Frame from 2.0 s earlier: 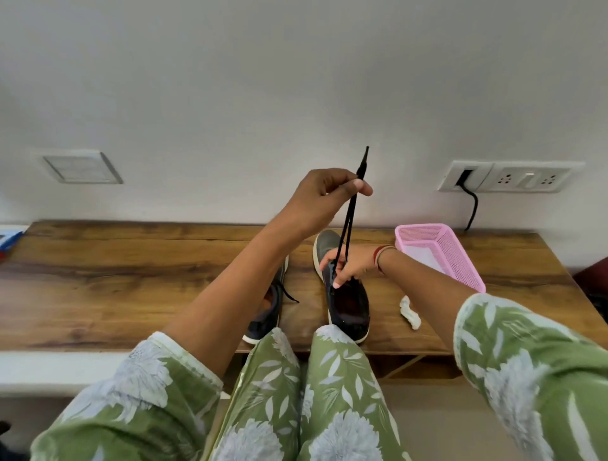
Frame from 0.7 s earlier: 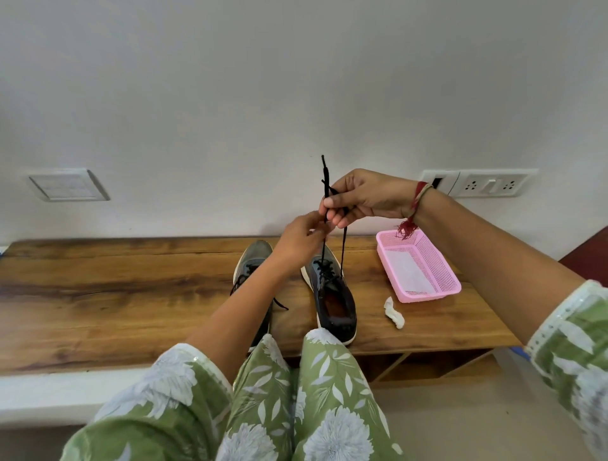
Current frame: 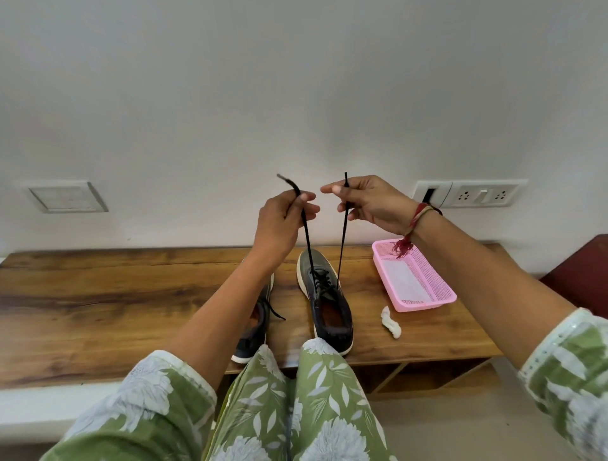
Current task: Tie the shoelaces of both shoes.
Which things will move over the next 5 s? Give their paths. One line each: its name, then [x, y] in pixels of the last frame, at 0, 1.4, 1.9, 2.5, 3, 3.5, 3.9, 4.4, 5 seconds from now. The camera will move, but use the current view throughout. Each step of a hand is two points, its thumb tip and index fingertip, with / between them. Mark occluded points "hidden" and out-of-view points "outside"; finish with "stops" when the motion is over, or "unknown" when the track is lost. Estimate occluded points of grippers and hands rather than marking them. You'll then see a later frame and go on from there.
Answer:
black shoelace: [310, 242] [330, 218] [324, 224] [336, 210] [324, 231] [325, 265] [324, 286] stops
left hand: [301, 193]/[312, 195] [323, 213]/[322, 209] [320, 229]/[333, 210] [299, 206]/[303, 209] [278, 227]/[283, 223] [307, 270]/[303, 269] [279, 285]/[273, 284] [308, 288]/[312, 280] [303, 283]/[303, 282]
right hand: [333, 189]/[323, 191] [332, 200]/[328, 193] [333, 215]/[325, 220] [344, 202]/[339, 195] [369, 216]/[362, 204] [347, 255]/[357, 263] [372, 266]/[375, 276] [341, 293]/[338, 291] [346, 284]/[346, 286]

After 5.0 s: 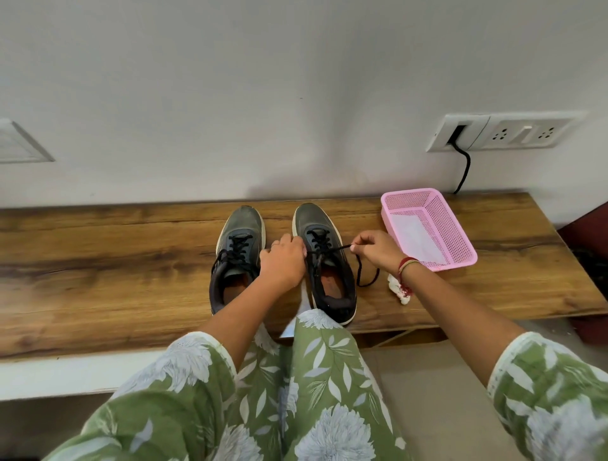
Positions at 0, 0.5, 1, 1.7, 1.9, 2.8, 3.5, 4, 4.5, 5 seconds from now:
black shoelace: [326, 251] [327, 250] [323, 240] [325, 236] [327, 236] [326, 239] [321, 240] [322, 239] [325, 247] [321, 247]
left hand: [299, 247]/[299, 245] [306, 234]/[300, 253] [309, 232]/[317, 238] [320, 238]/[323, 225] [331, 238]/[321, 228] [321, 242]/[321, 241] [311, 233]/[312, 232] [313, 239]/[318, 235] [302, 244]/[306, 243] [290, 254]/[289, 240]
right hand: [350, 247]/[350, 250] [348, 236]/[350, 243] [332, 227]/[331, 226] [326, 235]/[327, 226] [326, 235]/[325, 229] [329, 233]/[324, 233] [329, 243]/[328, 239] [323, 239]/[327, 231] [345, 240]/[349, 244] [334, 245]/[347, 237]

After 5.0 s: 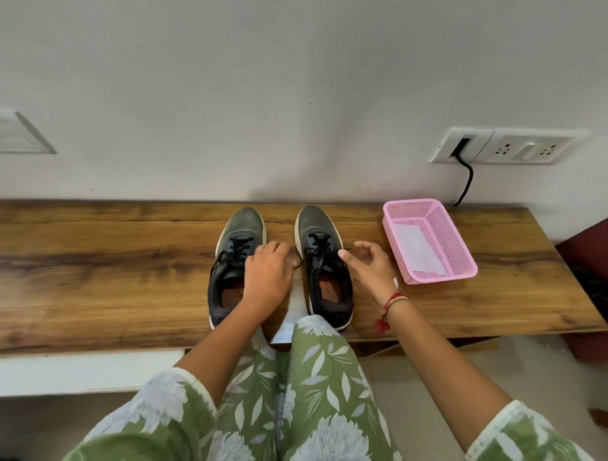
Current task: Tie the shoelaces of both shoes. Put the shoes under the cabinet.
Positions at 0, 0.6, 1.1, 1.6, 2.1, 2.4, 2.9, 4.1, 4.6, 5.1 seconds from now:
grey and black sneaker: [236, 263] [238, 263] [237, 273] [241, 268] [248, 272] [246, 275] [248, 276] outside outside [235, 392]
grey and black sneaker: [324, 266] [323, 267] [321, 270] [321, 263] [297, 266] [294, 268] [294, 270] [285, 450] [280, 437] [276, 380]
black shoelace: [323, 253] [323, 258] [318, 257] [323, 255] [299, 257] [295, 254] [294, 256] [276, 407] [266, 404] [278, 371]
left hand: [292, 259]/[291, 244] [250, 286]/[220, 262] [237, 283]/[210, 262] [230, 289]/[216, 283] [226, 288]/[221, 285] [239, 291]/[224, 290] [227, 297]/[227, 297] outside outside [217, 410]/[216, 412]
right hand: [337, 251]/[350, 244] [335, 284]/[368, 256] [328, 279]/[359, 253] [339, 279]/[338, 275] [307, 278]/[313, 277] [294, 285]/[324, 279] [304, 296]/[302, 292] outside outside/[291, 460] [288, 397]/[284, 394]

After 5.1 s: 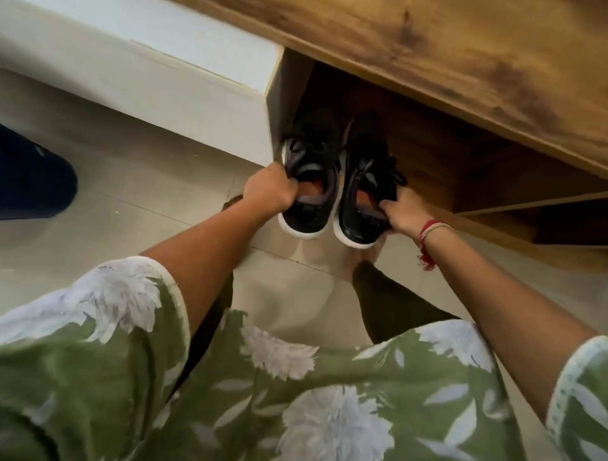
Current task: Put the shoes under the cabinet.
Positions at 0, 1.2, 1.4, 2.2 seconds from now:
grey and black sneaker: [311, 173] [323, 121] [325, 115] [328, 100]
grey and black sneaker: [366, 181] [368, 124] [367, 124] [373, 110]
right hand: [380, 202]/[374, 198] [374, 141]/[383, 148] [371, 151]/[374, 157] [382, 128]/[383, 141]

